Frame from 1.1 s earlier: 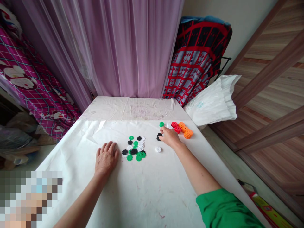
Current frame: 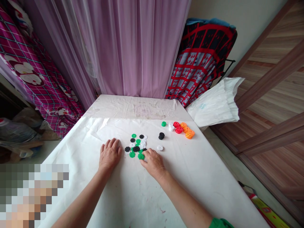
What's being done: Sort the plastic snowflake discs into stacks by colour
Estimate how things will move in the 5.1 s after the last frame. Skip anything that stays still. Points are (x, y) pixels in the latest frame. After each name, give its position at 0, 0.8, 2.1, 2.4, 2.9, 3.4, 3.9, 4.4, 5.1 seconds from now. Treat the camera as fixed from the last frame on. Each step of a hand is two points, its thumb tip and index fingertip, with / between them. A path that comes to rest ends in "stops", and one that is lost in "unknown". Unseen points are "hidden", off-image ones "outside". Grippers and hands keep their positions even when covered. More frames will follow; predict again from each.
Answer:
green snowflake disc: (142, 151) (155, 142) (163, 123) (163, 123) (163, 123) (163, 123) hidden hidden hidden
green snowflake disc: (141, 156) (141, 156) (141, 156) (141, 156) (140, 158) (166, 121) (164, 123) stops
right hand: (142, 159)/(143, 157) (155, 145)/(155, 142) (156, 134)/(154, 135) (141, 159)/(143, 158) (142, 160)/(142, 157) (166, 123)/(168, 122) (165, 123)/(165, 122) (147, 130)/(145, 130) (133, 139)/(134, 135)

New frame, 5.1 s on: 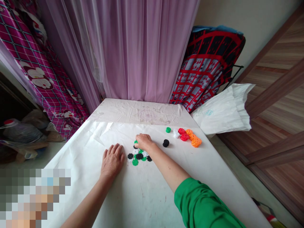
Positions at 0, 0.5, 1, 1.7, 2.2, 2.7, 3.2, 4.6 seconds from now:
green snowflake disc: (136, 142) (154, 128) (169, 127) (168, 128) (169, 129) (169, 129) hidden hidden
green snowflake disc: (142, 148) (142, 148) (142, 148) (142, 148) (141, 148) (155, 134) (169, 128) (168, 129)
right hand: (136, 145)/(137, 140) (154, 130)/(153, 127) (170, 129)/(168, 126) (168, 130)/(165, 127) (143, 150)/(141, 148) (156, 137)/(154, 134) (171, 129)/(168, 125) (148, 149)/(146, 150)

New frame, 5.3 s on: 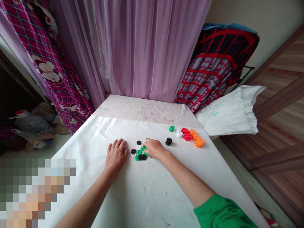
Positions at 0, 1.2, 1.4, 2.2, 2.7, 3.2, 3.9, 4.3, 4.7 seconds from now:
green snowflake disc: (143, 149) (152, 133) (166, 125) (172, 127) (172, 127) (172, 127) (172, 127) hidden hidden
green snowflake disc: (146, 155) (146, 155) (146, 155) (146, 155) (146, 155) (146, 155) (146, 154) (166, 131) (172, 125)
black snowflake disc: (144, 157) (144, 157) (144, 157) (144, 157) (143, 156) (146, 159) (150, 163) stops
right hand: (145, 150)/(143, 148) (153, 135)/(152, 132) (166, 127)/(165, 123) (175, 126)/(173, 124) (142, 157)/(139, 155) (145, 159)/(142, 156) (147, 157)/(146, 155) (166, 134)/(166, 131) (173, 127)/(173, 125)

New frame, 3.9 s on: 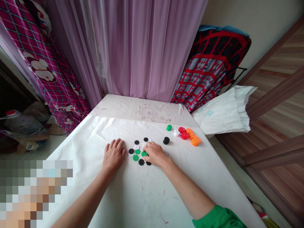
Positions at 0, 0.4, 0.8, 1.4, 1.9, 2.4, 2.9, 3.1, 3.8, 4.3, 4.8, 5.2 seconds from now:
green snowflake disc: (144, 154) (164, 131) (170, 125) (170, 126) (170, 127) (170, 127) (170, 127) hidden hidden hidden hidden hidden
green snowflake disc: (137, 151) (137, 151) (137, 151) (137, 151) (138, 151) (140, 149) (172, 126) (171, 125) (170, 126) (170, 126) (170, 126) hidden
green snowflake disc: (135, 158) (135, 158) (135, 158) (135, 158) (135, 158) (135, 158) (135, 158) (135, 158) (136, 158) (148, 145) (171, 124) (170, 125)
right hand: (145, 156)/(144, 154) (164, 133)/(164, 130) (171, 126)/(171, 124) (169, 128)/(166, 128) (139, 154)/(140, 153) (141, 152)/(142, 149) (173, 127)/(174, 126) (171, 127)/(172, 126) (136, 161)/(138, 157) (148, 148)/(148, 144) (171, 126)/(172, 123) (175, 128)/(174, 129)

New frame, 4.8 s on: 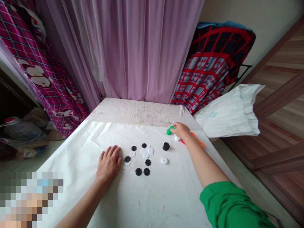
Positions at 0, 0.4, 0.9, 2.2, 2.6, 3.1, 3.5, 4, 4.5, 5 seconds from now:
black snowflake disc: (147, 172) (147, 172) (147, 172) (170, 143) (167, 144) (167, 144) (166, 145) (166, 145) hidden hidden
black snowflake disc: (144, 146) (144, 146) (144, 146) (144, 146) (144, 146) (144, 146) (143, 144) (170, 142) (168, 143) (167, 143)
right hand: (172, 130)/(172, 127) (175, 133)/(174, 133) (155, 176)/(152, 170) (170, 145)/(171, 143) (167, 145)/(169, 142) (154, 145)/(151, 142) (144, 146)/(142, 142) (171, 140)/(172, 140) (170, 140)/(169, 140) (166, 142)/(166, 137)

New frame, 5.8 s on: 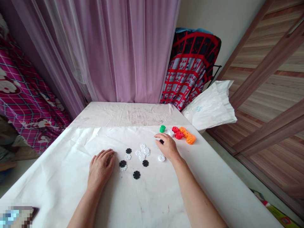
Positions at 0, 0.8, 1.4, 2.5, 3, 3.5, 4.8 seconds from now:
black snowflake disc: (137, 175) (137, 175) (137, 175) (137, 175) (137, 175) (137, 175) (164, 139)
black snowflake disc: (129, 151) (130, 151) (162, 140) (162, 141) (162, 141) hidden hidden
black snowflake disc: (145, 163) (145, 163) (145, 163) (145, 163) (145, 164) (162, 140) (161, 142)
right hand: (156, 140)/(152, 137) (132, 150)/(129, 150) (164, 138)/(163, 137) (167, 146)/(164, 142) (147, 166)/(145, 162) (163, 141)/(164, 138) (163, 141)/(164, 134)

